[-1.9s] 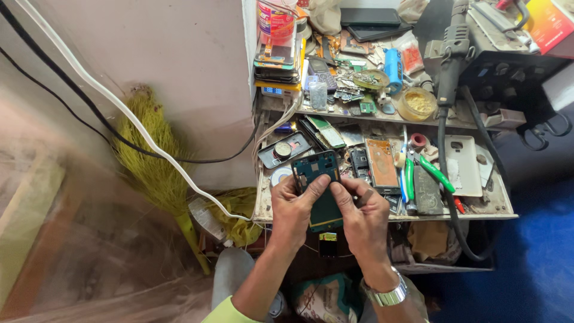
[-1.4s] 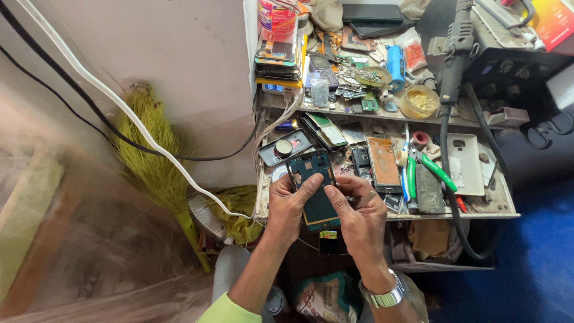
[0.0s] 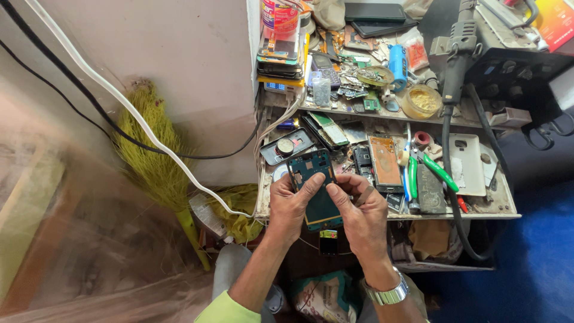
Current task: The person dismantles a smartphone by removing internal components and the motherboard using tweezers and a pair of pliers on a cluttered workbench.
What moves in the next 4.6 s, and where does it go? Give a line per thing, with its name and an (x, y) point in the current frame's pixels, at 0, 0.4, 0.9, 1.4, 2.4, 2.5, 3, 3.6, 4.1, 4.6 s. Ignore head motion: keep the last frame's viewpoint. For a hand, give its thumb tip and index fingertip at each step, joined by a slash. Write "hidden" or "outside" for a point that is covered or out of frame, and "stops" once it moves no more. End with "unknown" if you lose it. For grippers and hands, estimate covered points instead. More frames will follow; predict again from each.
teal smartphone chassis: (316, 188) (316, 188) (327, 208) (329, 198) (282, 182) (283, 183) (279, 181) (282, 179) (286, 181) (305, 188)
metal tweezers: hidden hidden hidden (373, 172) (410, 149) (416, 160) stops
left hand: (318, 179)/(318, 175) (319, 179)/(319, 175) (325, 184)/(329, 180) (328, 192)/(329, 187) (284, 189)/(283, 173) (286, 190)/(284, 174) (281, 189)/(281, 176) (285, 188)/(284, 175) (292, 189)/(289, 169) (302, 185)/(292, 167)
right hand: (332, 189)/(335, 178) (332, 189)/(335, 178) (341, 181)/(336, 174) (346, 172)/(342, 168) (409, 167)/(414, 158) (405, 172)/(409, 165) (456, 200)/(456, 194) (372, 210)/(378, 206) (350, 201)/(359, 204) (360, 203)/(367, 203)

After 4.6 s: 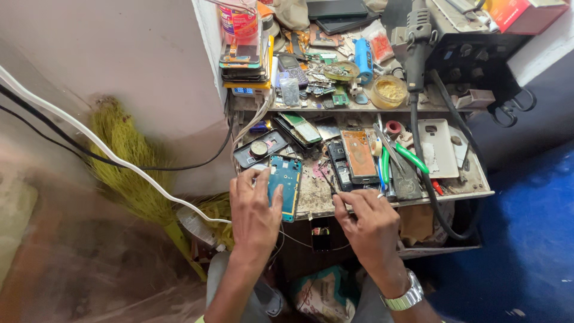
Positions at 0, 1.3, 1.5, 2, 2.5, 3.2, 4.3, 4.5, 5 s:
metal tweezers: (388, 147) (388, 147) (388, 147) (388, 147) (388, 147) (388, 147) (388, 147) (388, 147) (399, 139)
small black circuit board: (332, 188) (319, 211) (312, 215) (313, 210) (315, 210) (312, 213) (306, 214) (311, 216) (316, 217)
green-handled pliers: (397, 158) (397, 158) (397, 158) (397, 158) (397, 158) (397, 158) (397, 158) (397, 158) (408, 150)
left hand: (280, 185)/(268, 167) (318, 226)/(318, 207) (314, 224)/(316, 217) (317, 224)/(310, 206) (322, 217)/(311, 198) (320, 218)/(306, 200) (315, 222)/(301, 203) (319, 224)/(306, 205) (323, 225)/(310, 207)
right hand: (336, 196)/(343, 195) (410, 181)/(414, 175) (419, 181)/(424, 176) (442, 188)/(446, 184) (445, 176)/(451, 171) (355, 178)/(370, 166) (364, 178)/(375, 168) (417, 164)/(430, 149) (427, 150)/(434, 148)

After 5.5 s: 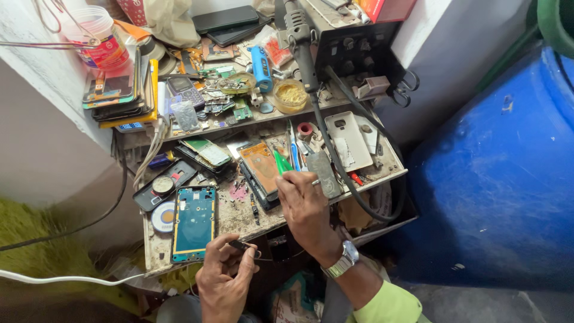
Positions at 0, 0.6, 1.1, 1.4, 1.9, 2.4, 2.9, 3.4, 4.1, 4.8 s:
small black circuit board: (242, 247) (247, 243) (247, 240) (245, 238) (247, 239) (251, 238) (250, 231) (251, 220) (256, 222) (257, 227)
green-handled pliers: (283, 163) (362, 134) (341, 150) stops
grey rectangular block: (324, 175) (324, 175) (324, 175) (324, 175) (317, 179) (340, 146) (304, 160) (308, 164) stops
left hand: (253, 251)/(236, 235) (256, 247)/(240, 231) (255, 244)/(240, 229) (255, 243)/(241, 228) (257, 243)/(242, 229) (258, 246)/(247, 224) (251, 239)/(242, 216) (242, 225)/(245, 225) (249, 227)/(250, 232) (258, 253)/(258, 242)
right hand: (279, 189)/(279, 179) (384, 138)/(394, 142) (361, 158)/(366, 156) (318, 198)/(329, 171) (311, 202)/(326, 174) (349, 164)/(347, 148) (312, 184)/(325, 172) (320, 187)/(330, 182) (319, 188)/(330, 181) (338, 176)/(347, 172)

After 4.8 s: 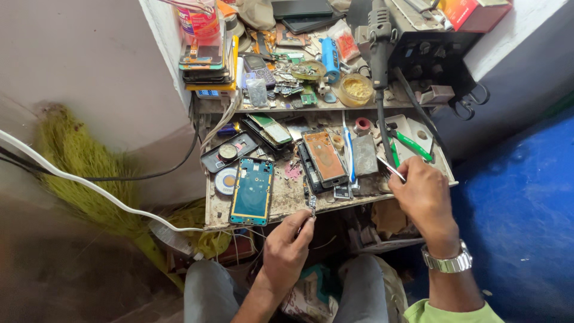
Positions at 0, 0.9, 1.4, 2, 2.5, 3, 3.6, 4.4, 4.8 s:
thin silver blade tool: (391, 170) (363, 193) (320, 213) (327, 217) (325, 219) (322, 220) stops
left hand: (308, 230)/(311, 219) (299, 228)/(311, 215) (312, 219)/(315, 205) (312, 217)/(309, 204) (311, 218)/(308, 204) (307, 230)/(307, 220) (309, 235)/(311, 223) stops
right hand: (392, 174)/(402, 172) (366, 209)/(363, 189) (320, 226)/(321, 208) (332, 229)/(335, 211) (327, 235)/(329, 214) (326, 235)/(326, 214) (329, 233)/(326, 211) (335, 234)/(327, 213) (335, 235)/(328, 211)

